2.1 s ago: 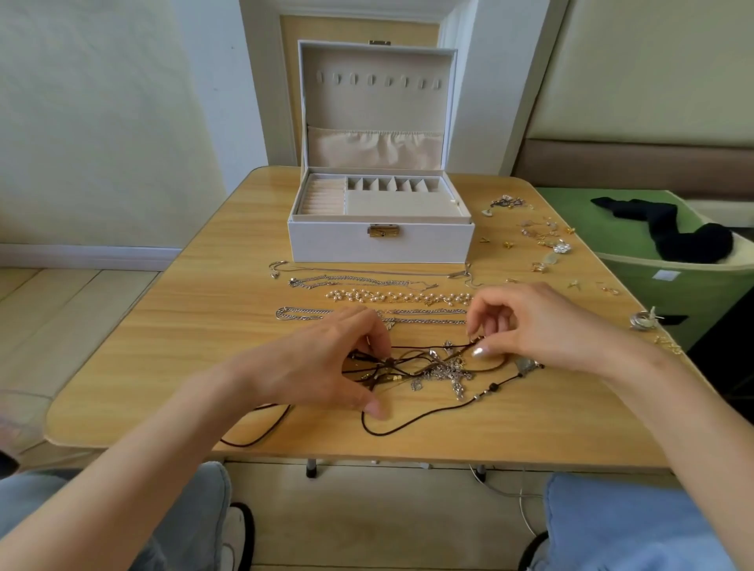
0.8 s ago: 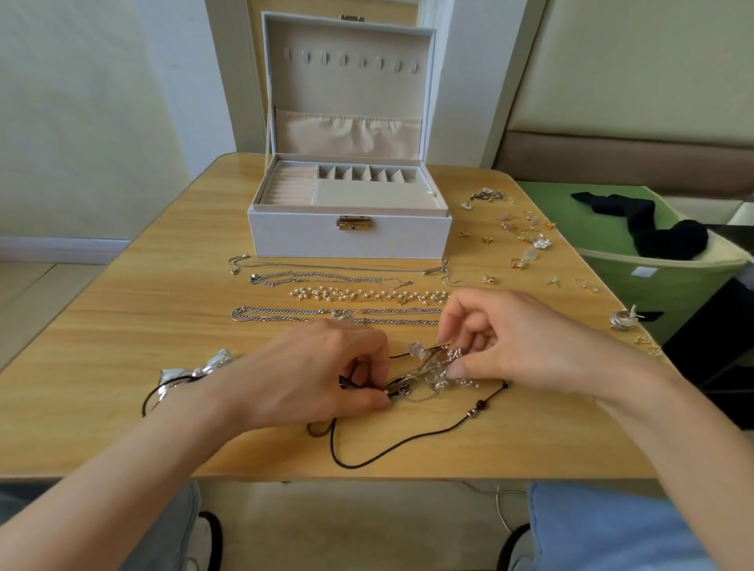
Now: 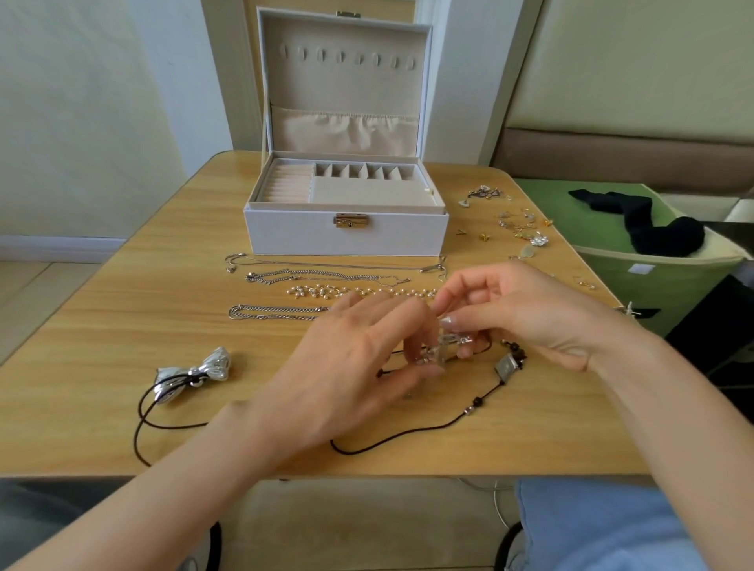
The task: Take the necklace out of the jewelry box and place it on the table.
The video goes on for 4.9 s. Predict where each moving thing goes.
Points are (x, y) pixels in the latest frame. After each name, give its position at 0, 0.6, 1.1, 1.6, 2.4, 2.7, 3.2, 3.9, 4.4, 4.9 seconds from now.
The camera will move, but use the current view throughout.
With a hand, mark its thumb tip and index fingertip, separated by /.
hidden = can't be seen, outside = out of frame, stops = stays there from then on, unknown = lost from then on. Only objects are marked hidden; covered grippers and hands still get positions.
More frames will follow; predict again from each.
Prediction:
silver cross pendant necklace: (443, 344) (410, 316) (415, 304) (433, 272) (416, 297) (428, 307) (432, 284) (441, 267) (419, 280) (412, 282)
tangled black cord necklaces: (412, 394) (387, 380) (428, 369) (409, 369) (398, 377) (392, 385) (395, 377) (399, 383) (389, 389) (382, 382)
left hand: (446, 365)/(426, 341) (388, 300)/(377, 315) (433, 371)/(417, 349) (401, 357)/(396, 365) (402, 393)/(392, 374) (390, 432)/(378, 383) (416, 393)/(403, 337) (411, 331)/(416, 345) (396, 310)/(395, 331) (380, 329)/(377, 340)
right hand: (438, 329)/(427, 318) (422, 300)/(408, 293) (417, 295)/(413, 299) (436, 258)/(434, 267) (410, 286)/(414, 290) (419, 293)/(422, 300) (433, 271)/(430, 279) (442, 255)/(440, 261) (420, 275)/(417, 275) (409, 274)/(410, 275)

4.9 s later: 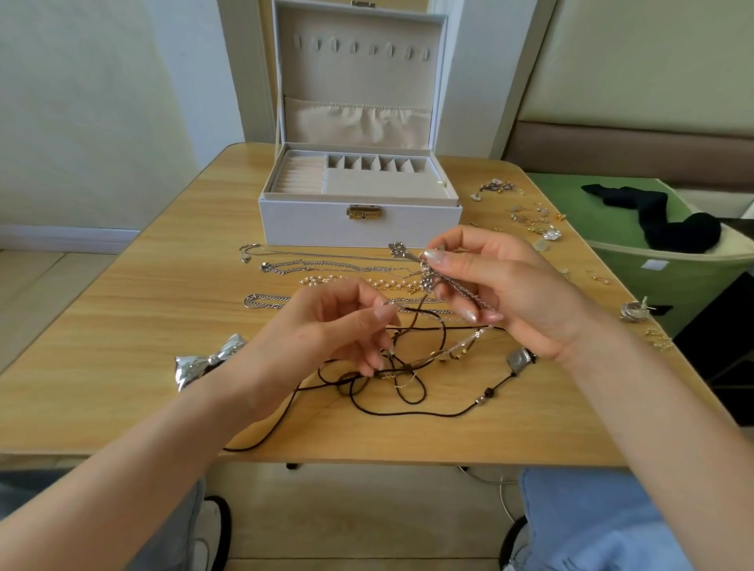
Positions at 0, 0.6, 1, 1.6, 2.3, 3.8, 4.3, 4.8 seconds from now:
silver cross pendant necklace: (429, 271) (430, 272) (440, 267) (423, 269) (444, 283) (417, 283) (409, 301) (409, 291)
tangled black cord necklaces: (398, 369) (393, 368) (389, 356) (400, 370) (405, 371) (384, 375) stops
silver bow pendant on black cord: (211, 361) (211, 363) (217, 362) (228, 362) stops
left hand: (396, 317)/(392, 328) (393, 292)/(388, 330) (337, 272)/(314, 295) (401, 315)/(392, 340) (412, 329)/(399, 332) (416, 308)/(407, 309) (390, 286)/(391, 305) (400, 294)/(388, 305)
right hand: (425, 264)/(425, 265) (426, 265)/(428, 265) (439, 259)/(436, 258) (424, 262)/(419, 261) (439, 274)/(439, 270) (420, 296)/(419, 269) (427, 321)/(413, 300) (414, 271)/(403, 254)

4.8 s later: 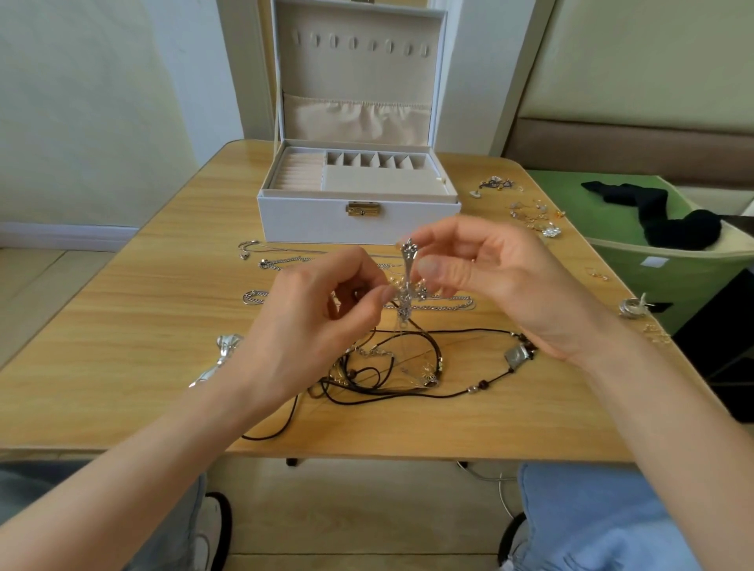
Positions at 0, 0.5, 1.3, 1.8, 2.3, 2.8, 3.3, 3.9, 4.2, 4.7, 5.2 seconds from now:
silver cross pendant necklace: (406, 286) (402, 301) (405, 308) (428, 277) (401, 289) (402, 316) (402, 313) (409, 303) (412, 305) (426, 312) (411, 303)
left hand: (397, 289)/(386, 301) (397, 296)/(379, 305) (402, 303)/(382, 308) (405, 310)/(398, 285) (388, 275)/(388, 315) (393, 294)/(379, 313) (391, 292)/(384, 302) (399, 321)/(401, 296) (391, 307)/(389, 305) (382, 283)/(376, 284) (386, 282)/(383, 298)
right hand: (411, 266)/(401, 249) (398, 303)/(404, 301) (403, 285)/(404, 280) (460, 252)/(450, 255) (424, 303)/(426, 294) (405, 312)/(402, 306) (416, 314)/(414, 317) (415, 289)/(411, 294) (404, 285)/(413, 294) (414, 295)/(426, 296) (419, 265)/(406, 283)

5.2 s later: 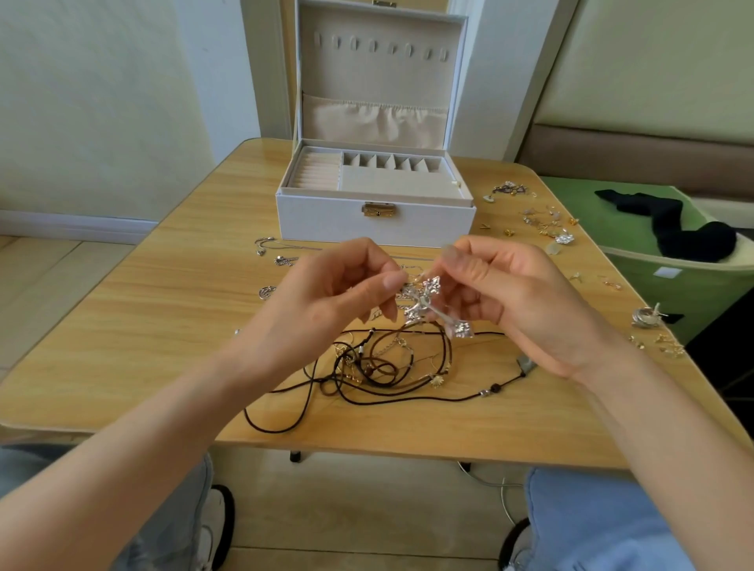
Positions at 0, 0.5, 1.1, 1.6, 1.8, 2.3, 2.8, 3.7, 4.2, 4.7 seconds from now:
silver cross pendant necklace: (429, 304) (408, 334) (402, 327) (397, 311) (403, 315) (401, 315) (405, 320) (401, 317) (400, 307) (400, 297)
left hand: (406, 282)/(401, 297) (415, 287)/(397, 304) (420, 287)/(391, 300) (396, 264)/(385, 288) (401, 270)/(388, 297) (399, 267)/(383, 291) (402, 274)/(387, 297) (398, 270)/(385, 293) (396, 263)/(383, 284) (390, 258)/(379, 287)
right hand: (439, 266)/(424, 283) (425, 330)/(418, 325) (448, 292)/(425, 287) (410, 324)/(409, 311) (397, 333)/(405, 312) (427, 336)/(441, 321) (428, 286)/(440, 286) (416, 335)/(434, 325) (414, 340)/(412, 345) (399, 342)/(400, 339)

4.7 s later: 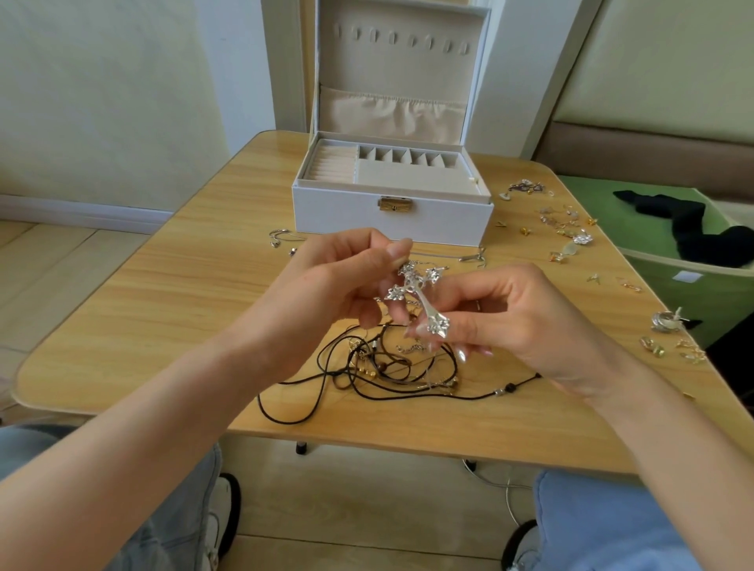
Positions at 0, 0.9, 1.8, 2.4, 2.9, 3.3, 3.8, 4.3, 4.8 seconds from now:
silver cross pendant necklace: (418, 292) (429, 275) (426, 262) (437, 261) (437, 263) (436, 258) (423, 257) (422, 249) (420, 256)
left hand: (410, 251)/(397, 281) (417, 238)/(399, 254) (436, 279)/(415, 279) (425, 285)/(412, 269) (424, 290)/(431, 289) (437, 278)/(427, 279) (433, 280)/(409, 284) (425, 266)/(408, 271) (410, 268)/(391, 265)
right hand: (416, 337)/(416, 334) (437, 310)/(435, 331) (441, 297)/(453, 315) (452, 302)/(452, 312) (451, 301)/(447, 320) (434, 299)/(436, 316) (434, 295)/(442, 311) (424, 284)/(436, 301) (428, 285)/(445, 300)

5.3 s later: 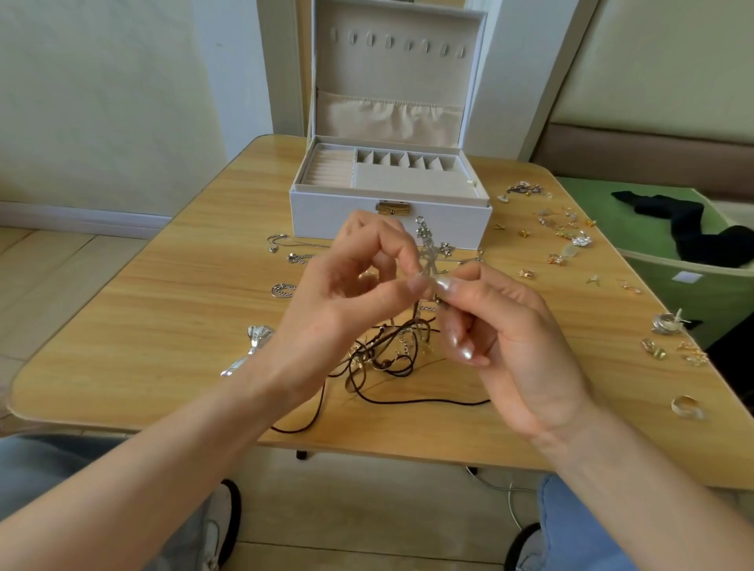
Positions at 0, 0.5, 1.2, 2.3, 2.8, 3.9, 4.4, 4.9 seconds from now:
silver cross pendant necklace: (429, 259) (439, 246) (437, 271) (442, 317) (452, 325) (461, 304) (465, 308) (465, 315)
tangled black cord necklaces: (386, 353) (391, 349) (417, 385) stops
left hand: (429, 291)/(417, 286) (408, 278)/(383, 272) (427, 264)/(421, 274) (440, 300)/(434, 307) (450, 305)/(443, 314) (458, 304)/(435, 307) (440, 281)/(432, 295) (451, 282)/(429, 292)
right hand: (429, 292)/(443, 304) (434, 276)/(456, 304) (461, 272)/(452, 296) (482, 301)/(479, 304) (466, 296)/(464, 294) (463, 265)/(479, 274) (465, 280)/(470, 280) (449, 305)/(418, 285)

